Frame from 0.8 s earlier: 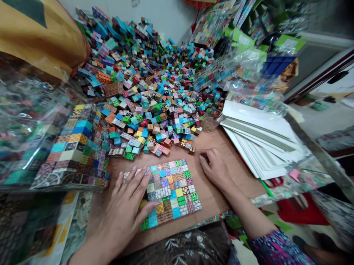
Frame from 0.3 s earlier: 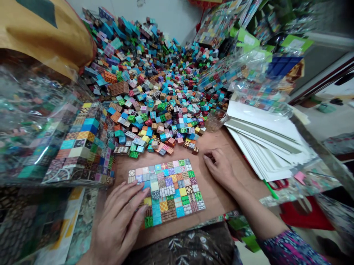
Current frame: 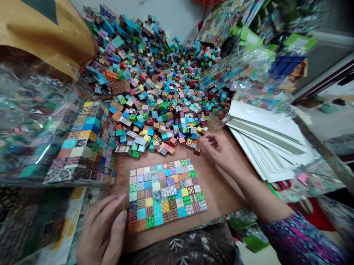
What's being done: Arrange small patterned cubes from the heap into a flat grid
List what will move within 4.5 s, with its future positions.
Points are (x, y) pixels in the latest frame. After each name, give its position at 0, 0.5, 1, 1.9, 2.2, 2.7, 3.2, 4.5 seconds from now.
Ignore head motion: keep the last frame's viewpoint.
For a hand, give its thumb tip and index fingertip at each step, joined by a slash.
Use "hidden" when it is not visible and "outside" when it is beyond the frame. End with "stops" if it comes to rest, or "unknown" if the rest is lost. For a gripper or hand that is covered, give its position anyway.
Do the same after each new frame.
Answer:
small cluster of dark red and blue cubes: hidden (195, 137) (201, 148) (208, 161) (209, 161) (210, 162) (210, 162) (212, 161)
left hand: (121, 215)/(125, 200) (113, 220)/(116, 203) (115, 216)/(119, 201) (116, 214)/(121, 200) (117, 213)/(122, 199) stops
right hand: (204, 143)/(205, 140) (191, 138)/(192, 135) (199, 156)/(200, 141) (205, 167)/(206, 152) (207, 167)/(208, 153) (206, 166)/(206, 157) (207, 166)/(207, 158) (209, 162)/(208, 157)

